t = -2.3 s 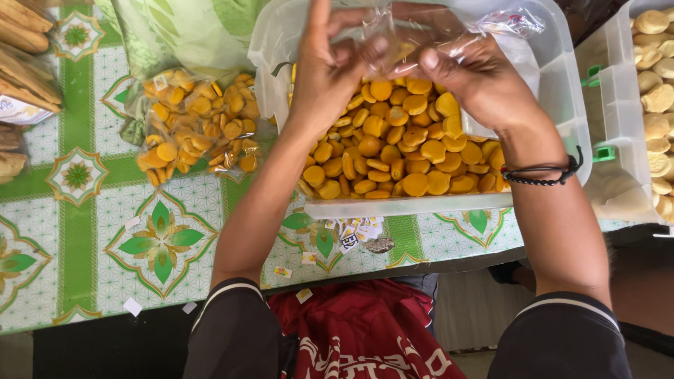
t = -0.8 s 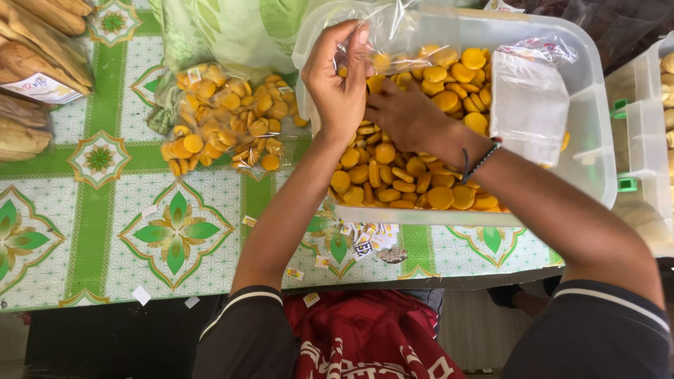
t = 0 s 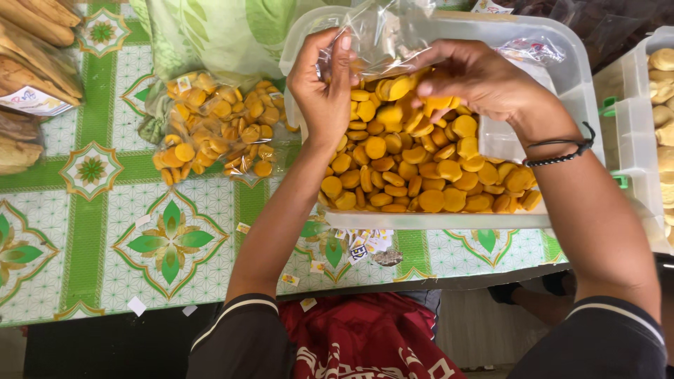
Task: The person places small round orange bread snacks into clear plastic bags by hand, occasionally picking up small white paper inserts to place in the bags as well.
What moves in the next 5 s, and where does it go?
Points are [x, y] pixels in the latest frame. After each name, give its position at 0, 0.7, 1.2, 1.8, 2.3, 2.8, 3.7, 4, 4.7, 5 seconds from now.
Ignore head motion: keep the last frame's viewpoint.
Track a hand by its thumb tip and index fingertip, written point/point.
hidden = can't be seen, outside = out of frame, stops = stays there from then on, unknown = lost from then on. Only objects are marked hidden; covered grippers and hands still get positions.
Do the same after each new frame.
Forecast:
clear plastic bag: [385, 38] [386, 40] [381, 43] [375, 44] [375, 43] [392, 40] [389, 49] [387, 50] [359, 40] [334, 41]
handful of round orange snacks: [437, 103] [443, 96] [431, 103] hidden hidden [471, 11] [410, 35] [381, 60] [352, 46] [331, 46]
left hand: [347, 41]/[347, 34] [347, 40]/[348, 39] [344, 40]/[346, 38] [340, 39]/[341, 37] [337, 40]/[339, 38] [352, 48]/[357, 45] [364, 55]/[377, 42] [360, 52]/[377, 45] [325, 39]/[350, 21] [311, 37]/[338, 28]
right hand: [422, 89]/[413, 70] [428, 114]/[420, 59] [426, 63]/[405, 79] [381, 140]/[352, 105] [377, 113]/[368, 103] [499, 11]/[495, 8] [441, 48]/[434, 38] [434, 63]/[423, 48] [427, 69]/[408, 43] [391, 99]/[367, 68]

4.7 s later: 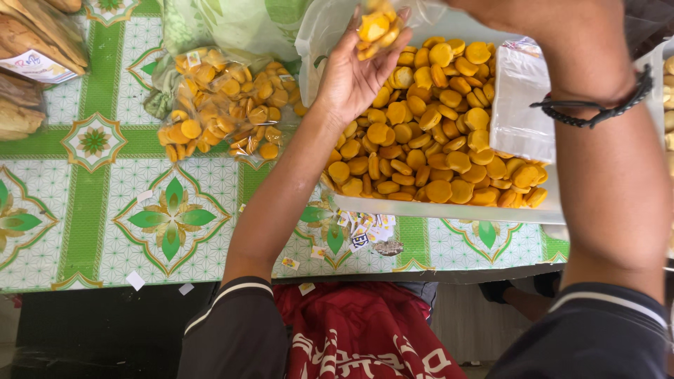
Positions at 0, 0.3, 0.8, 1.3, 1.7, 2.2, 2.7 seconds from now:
clear plastic bag: [383, 23] [356, 23] [355, 25] [355, 29] [355, 31] [354, 31] [377, 25]
handful of round orange snacks: [376, 29] [353, 29] [352, 30] [351, 32] [351, 33] [351, 34] [364, 31]
handful of round orange snacks: hidden hidden hidden hidden [368, 105] [371, 103] [466, 19]
left hand: [349, 19]/[375, 3] [334, 18]/[362, 11] [331, 17]/[354, 8] [331, 21]/[353, 11] [331, 21]/[354, 11] [331, 22]/[352, 11] [343, 20]/[357, 15]
right hand: [449, 57]/[431, 30] [410, 86]/[389, 53] [393, 120]/[363, 111] [384, 127]/[375, 105] [371, 117]/[368, 101] [370, 119]/[368, 92] outside/[458, 0]

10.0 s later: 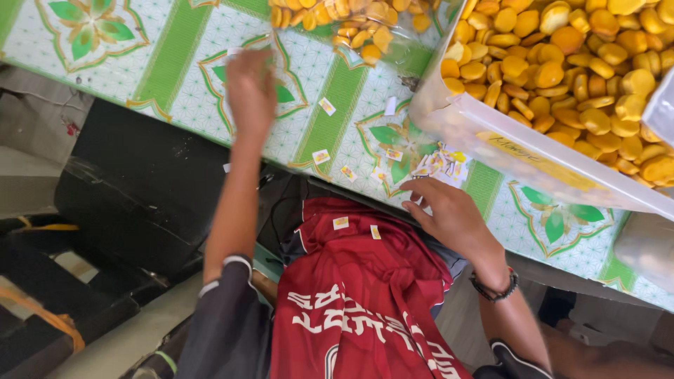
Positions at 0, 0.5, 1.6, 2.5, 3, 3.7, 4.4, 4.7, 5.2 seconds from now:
pile of small paper inserts: [442, 166] [442, 166] [442, 166] [442, 166] [442, 166] [426, 163] [426, 164] [435, 168] [441, 168]
small white paper insert: [276, 86] [342, 84] hidden hidden hidden hidden hidden hidden hidden
small white paper insert: [226, 167] [226, 167] [200, 146] [383, 146] hidden hidden hidden hidden hidden
small white paper insert: [234, 52] [336, 97] hidden hidden hidden hidden hidden hidden hidden
small white and yellow paper insert: [340, 223] [340, 223] [340, 223] [400, 186] hidden hidden hidden hidden hidden
small white and yellow paper insert: [375, 232] [375, 232] [341, 237] hidden hidden hidden hidden hidden hidden
left hand: [275, 74]/[276, 54] [323, 81]/[320, 74] [208, 140]/[204, 142] [375, 148]/[373, 140] [340, 178]/[338, 104] [387, 123]/[404, 104] [390, 182]/[402, 140] [416, 160]/[426, 137] [430, 152]/[450, 134]
right hand: [404, 204]/[403, 187] [404, 206]/[403, 191] [349, 237]/[348, 229] [404, 189]/[405, 185] [461, 195]/[490, 167] [450, 180]/[468, 158] [453, 168]/[467, 154] [464, 167]/[468, 158] [466, 161]/[467, 134]

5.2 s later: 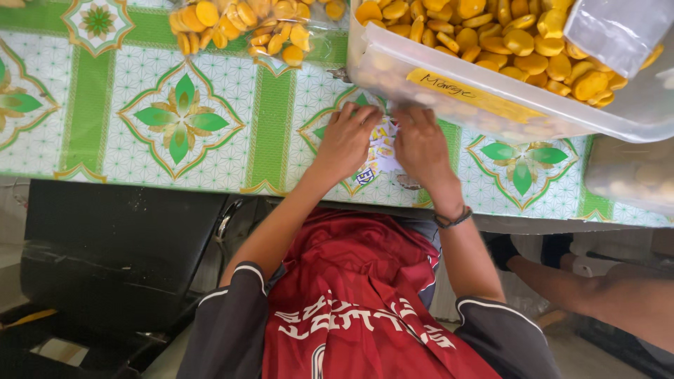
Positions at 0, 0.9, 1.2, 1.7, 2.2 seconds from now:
translucent tub of orange snacks: [503, 38] [503, 38] [503, 38] [503, 38] [495, 24]
pile of small paper inserts: [381, 147] [379, 151] [373, 148] [375, 149] [354, 162]
left hand: [367, 136]/[380, 113] [369, 161]/[371, 122] [364, 178]/[363, 122] [356, 167]/[361, 132] [354, 70]/[361, 44]
right hand: [403, 133]/[394, 108] [398, 149]/[390, 114] [391, 164]/[381, 111] [394, 166]/[392, 119] [579, 83]/[568, 112]

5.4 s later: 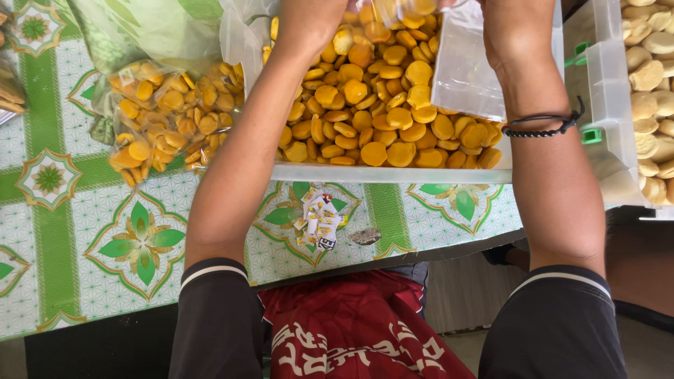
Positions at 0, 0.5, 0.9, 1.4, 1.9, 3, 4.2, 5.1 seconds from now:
clear plastic bag: hidden [405, 7] [363, 27] [298, 58] [324, 64] [301, 37] [290, 50] [324, 68]
handful of round orange snacks: hidden hidden hidden hidden hidden [345, 115] [344, 104] [347, 35]

